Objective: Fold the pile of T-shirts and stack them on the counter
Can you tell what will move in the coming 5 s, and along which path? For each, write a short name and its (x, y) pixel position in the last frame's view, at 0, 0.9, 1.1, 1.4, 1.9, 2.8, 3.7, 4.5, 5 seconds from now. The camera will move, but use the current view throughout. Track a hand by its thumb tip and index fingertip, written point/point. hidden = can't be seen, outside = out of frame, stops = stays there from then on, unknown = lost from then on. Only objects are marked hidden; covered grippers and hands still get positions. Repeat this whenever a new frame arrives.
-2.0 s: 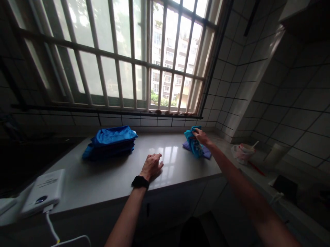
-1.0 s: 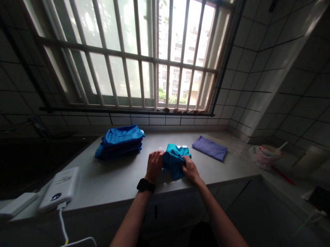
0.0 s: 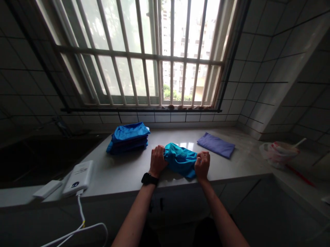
turquoise T-shirt with white print: (181, 160) (174, 159) (181, 156) (181, 157) (176, 157) (168, 154) (168, 161) (166, 165) (152, 168)
left hand: (166, 155)/(167, 153) (152, 149)/(153, 144) (158, 150)/(157, 141) (167, 154)/(168, 151) (155, 151)/(148, 139) (151, 139)/(150, 131) (168, 172)/(167, 162) (152, 142)/(156, 133) (170, 167)/(168, 159)
right hand: (199, 158)/(196, 159) (188, 158)/(186, 158) (199, 152)/(197, 152) (186, 157)/(187, 153) (200, 158)/(196, 151) (203, 155)/(202, 153) (194, 155)/(193, 151) (206, 153)/(203, 150) (189, 159)/(187, 157)

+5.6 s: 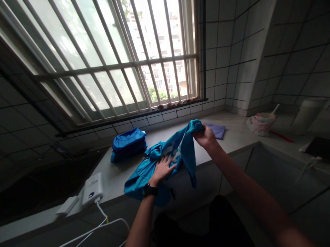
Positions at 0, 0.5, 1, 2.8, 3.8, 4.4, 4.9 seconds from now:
turquoise T-shirt with white print: (164, 156) (168, 148) (173, 158) (169, 161) (179, 152) (186, 175) (207, 184)
left hand: (174, 164)/(173, 158) (177, 159)/(170, 149) unknown
right hand: (197, 120)/(197, 124) (183, 101)/(175, 106) (198, 91)/(195, 94) (197, 122)/(192, 126) (190, 114)/(185, 119) (207, 173)/(201, 171) (218, 133)/(217, 136)

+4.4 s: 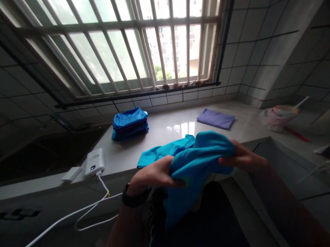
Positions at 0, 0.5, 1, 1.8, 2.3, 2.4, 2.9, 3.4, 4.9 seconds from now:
turquoise T-shirt with white print: (188, 163) (210, 175) (177, 136) (178, 149) (176, 150) (175, 150) (177, 148) (178, 147) (190, 159)
left hand: (190, 186)/(192, 177) (163, 143)/(160, 147) (152, 114)/(152, 104) (164, 137)/(162, 133) (157, 137)/(152, 133) (159, 138)/(154, 133) (161, 133)/(156, 129) (161, 133)/(157, 130) (181, 155)/(181, 142)
right hand: (214, 166)/(206, 163) (233, 122)/(230, 126) (199, 112)/(200, 102) (185, 135)/(185, 130) (188, 136)/(189, 130) (188, 135)/(190, 130) unknown

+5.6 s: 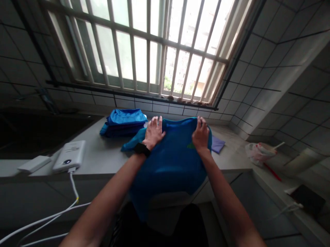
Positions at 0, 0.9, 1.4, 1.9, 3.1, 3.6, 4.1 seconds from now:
turquoise T-shirt with white print: (173, 158) (172, 163) (172, 163) (173, 163) (170, 166) (168, 165) (167, 166)
left hand: (164, 132)/(161, 121) (161, 146)/(160, 142) (161, 148)/(161, 142) (161, 148)/(161, 142) (142, 146)/(138, 144) (135, 138)/(130, 143) (113, 131)/(109, 127)
right hand: (197, 131)/(196, 119) (189, 147)/(191, 142) (203, 149)/(203, 149) (206, 138)/(205, 134) (181, 146)/(184, 142) stops

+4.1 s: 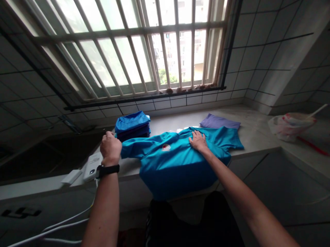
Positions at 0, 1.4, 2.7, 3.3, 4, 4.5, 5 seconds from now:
left hand: (120, 138)/(117, 135) (167, 142)/(167, 136) (167, 142)/(168, 138) (167, 142)/(167, 136) (166, 142)/(166, 137) (135, 148)/(128, 149) unknown
right hand: (190, 138)/(192, 132) (191, 137)/(189, 136) (230, 128)/(230, 129) (197, 132)/(194, 131) (190, 138)/(191, 132) stops

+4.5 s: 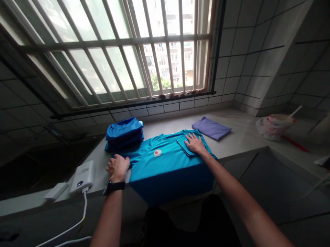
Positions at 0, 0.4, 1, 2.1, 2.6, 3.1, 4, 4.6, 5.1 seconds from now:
turquoise T-shirt with white print: (169, 163) (171, 163) (179, 163) (180, 162) (181, 162) (177, 163) (174, 166) (174, 153) (175, 155)
right hand: (185, 141)/(186, 136) (185, 141)/(186, 136) (186, 141)/(185, 136) (185, 138)/(187, 134) (194, 138)/(198, 133) (183, 136)/(184, 135) (195, 165)/(195, 164) (190, 134)/(191, 134) (202, 151)/(202, 150)

